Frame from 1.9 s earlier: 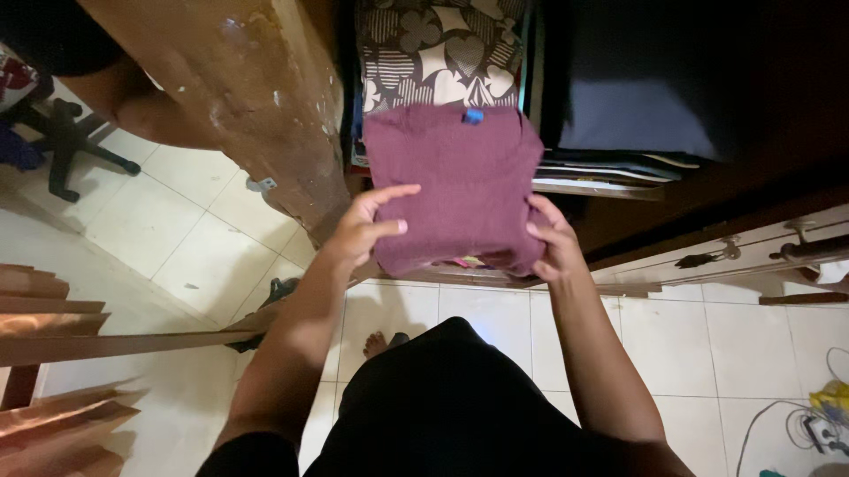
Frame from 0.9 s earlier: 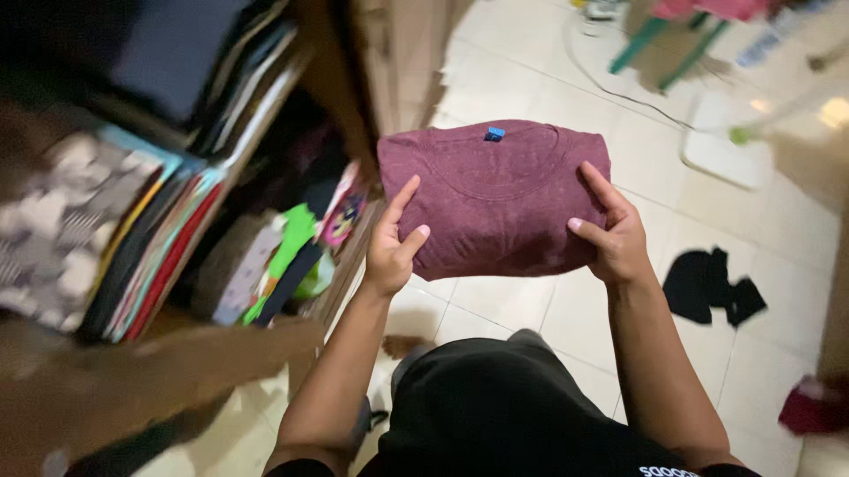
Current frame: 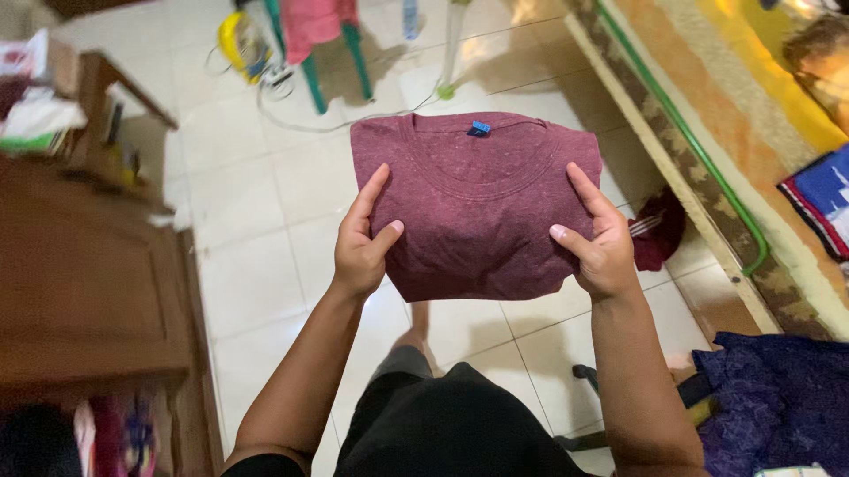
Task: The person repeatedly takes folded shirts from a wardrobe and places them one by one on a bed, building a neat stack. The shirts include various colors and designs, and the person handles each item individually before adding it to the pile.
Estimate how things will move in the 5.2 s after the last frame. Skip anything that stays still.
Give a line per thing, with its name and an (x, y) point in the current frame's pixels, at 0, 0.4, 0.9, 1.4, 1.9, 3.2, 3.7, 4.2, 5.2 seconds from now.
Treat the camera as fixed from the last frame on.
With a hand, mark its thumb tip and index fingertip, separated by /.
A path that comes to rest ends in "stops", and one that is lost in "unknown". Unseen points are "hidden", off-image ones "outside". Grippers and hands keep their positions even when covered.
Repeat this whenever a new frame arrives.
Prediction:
maroon folded T-shirt: (475, 208) (614, 83) (789, 108) outside outside outside outside outside outside
left hand: (399, 224)/(385, 169) (532, 101)/(543, 54) (706, 104)/(732, 73) (835, 112)/outside outside (796, 190)/(814, 182) outside (817, 188)/(829, 179) (761, 136)/(746, 116)
right hand: (552, 232)/(566, 170) (649, 166)/(688, 120) (783, 199)/(832, 174) outside outside outside outside outside (799, 150)/(800, 128)

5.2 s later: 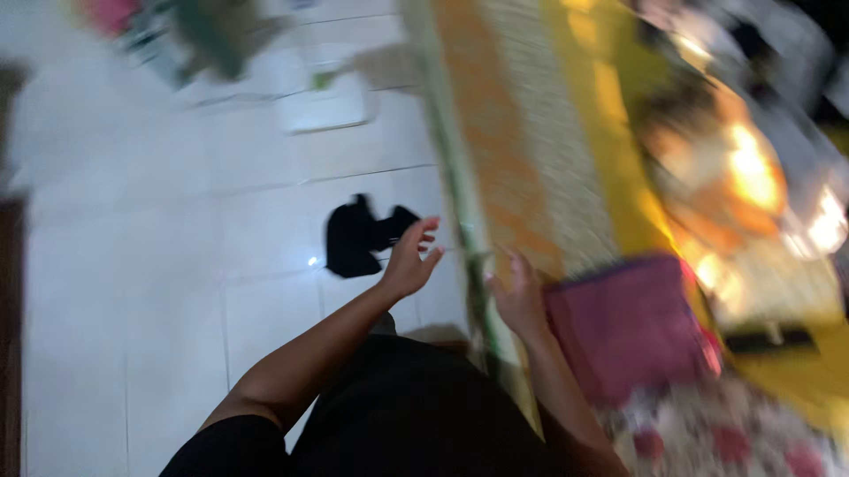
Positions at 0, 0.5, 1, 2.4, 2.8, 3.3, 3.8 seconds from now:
left hand: (442, 251)/(437, 221) (75, 330)/(41, 314) outside outside outside outside outside
right hand: (488, 278)/(503, 248) (168, 276)/(153, 239) outside outside outside outside outside

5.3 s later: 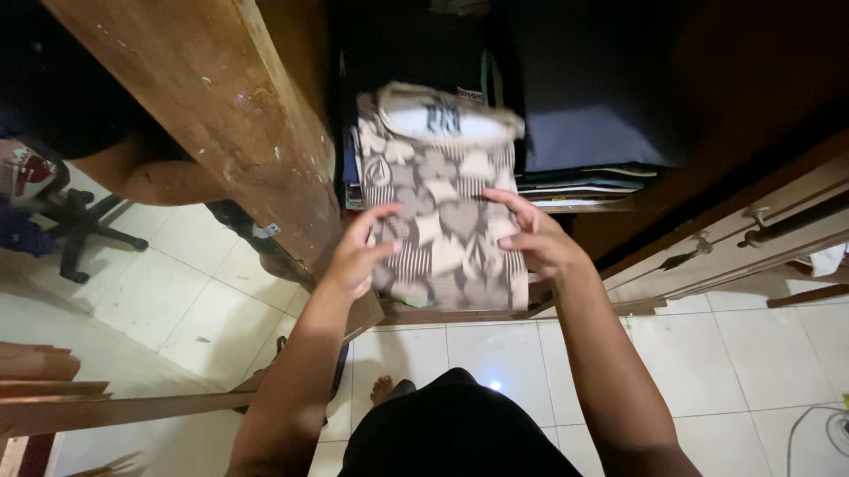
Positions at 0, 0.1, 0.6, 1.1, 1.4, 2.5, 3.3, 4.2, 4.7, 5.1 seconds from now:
brown card-suit patterned T-shirt: (440, 205) (443, 215) (443, 229) (449, 259) (464, 290) outside outside hidden hidden hidden
left hand: (399, 241)/(399, 209) (399, 242)/(401, 213) (404, 251)/(408, 215) (405, 273)/(404, 236) (408, 293)/(412, 246) outside outside unknown
right hand: (496, 229)/(486, 186) (493, 220)/(486, 180) (500, 233)/(495, 198) (495, 280)/(507, 233) (512, 327)/(541, 283) outside outside unknown

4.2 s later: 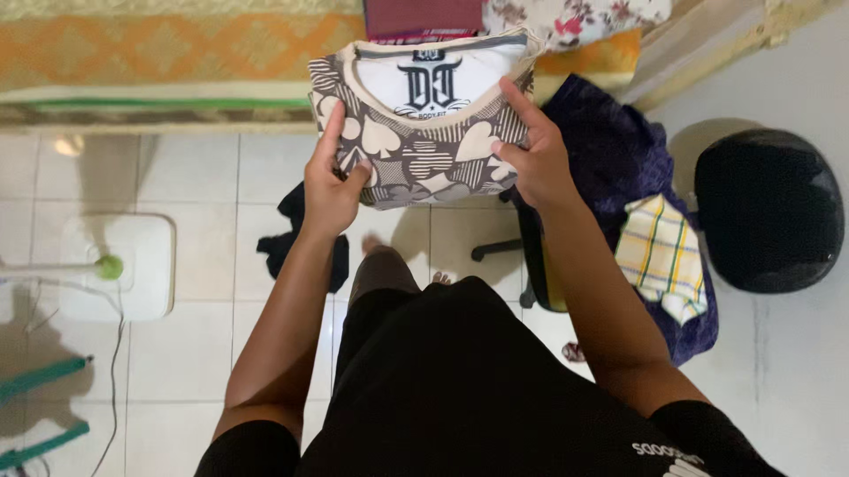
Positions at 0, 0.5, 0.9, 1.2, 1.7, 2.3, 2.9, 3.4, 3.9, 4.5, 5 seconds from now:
brown card-suit patterned T-shirt: (422, 130) outside outside outside outside outside outside outside outside hidden hidden
left hand: (367, 162)/(342, 103) (380, 39)/outside outside outside (379, 16)/outside (383, 24)/(386, 12) (391, 12)/outside (377, 26)/(372, 6) (306, 93)/(287, 91) (203, 451)/outside outside
right hand: (494, 148)/(502, 85) (480, 44)/outside outside outside (454, 21)/outside (455, 34)/(470, 24) (444, 4)/outside (460, 18)/(453, 2) (368, 56)/(358, 51) (136, 281)/(90, 283) outside

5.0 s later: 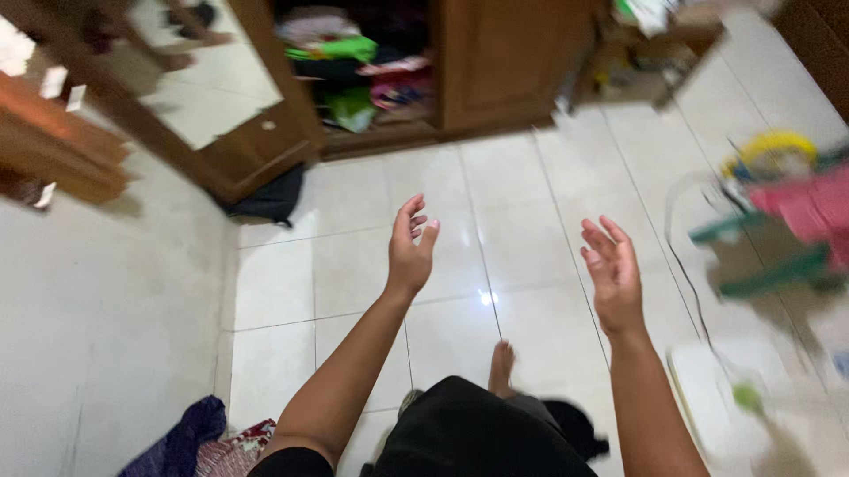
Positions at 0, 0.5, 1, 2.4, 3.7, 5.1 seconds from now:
left hand: (435, 223)/(421, 196) (353, 190)/(327, 175) (283, 145)/(266, 133) outside outside outside
right hand: (591, 252)/(601, 221) (504, 141)/(499, 110) (406, 81)/(404, 55) outside outside outside

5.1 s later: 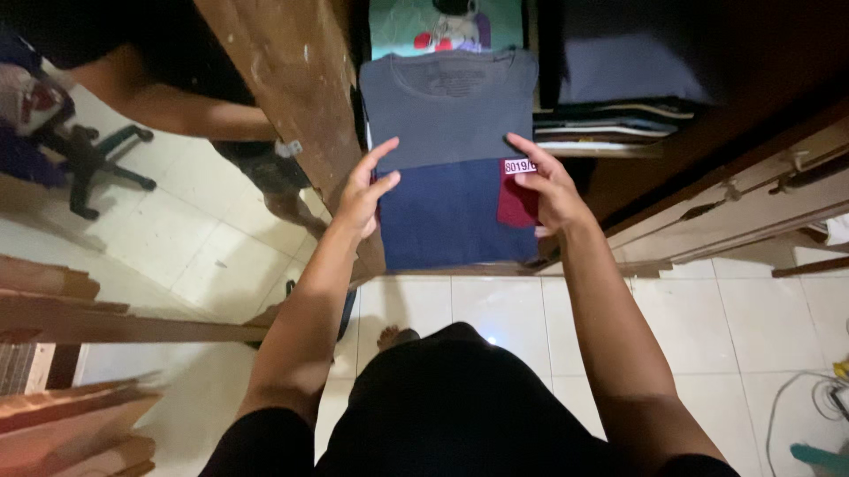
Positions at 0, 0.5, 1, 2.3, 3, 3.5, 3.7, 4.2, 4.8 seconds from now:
gray and navy T-shirt with red pocket: (454, 162) (444, 185) (503, 222) outside outside outside outside outside outside
left hand: (399, 184)/(401, 148) (404, 217)/(395, 171) (444, 248)/(452, 194) outside outside outside outside outside outside
right hand: (515, 185)/(506, 147) (500, 207)/(504, 167) (546, 292)/(592, 255) outside outside outside outside outside outside

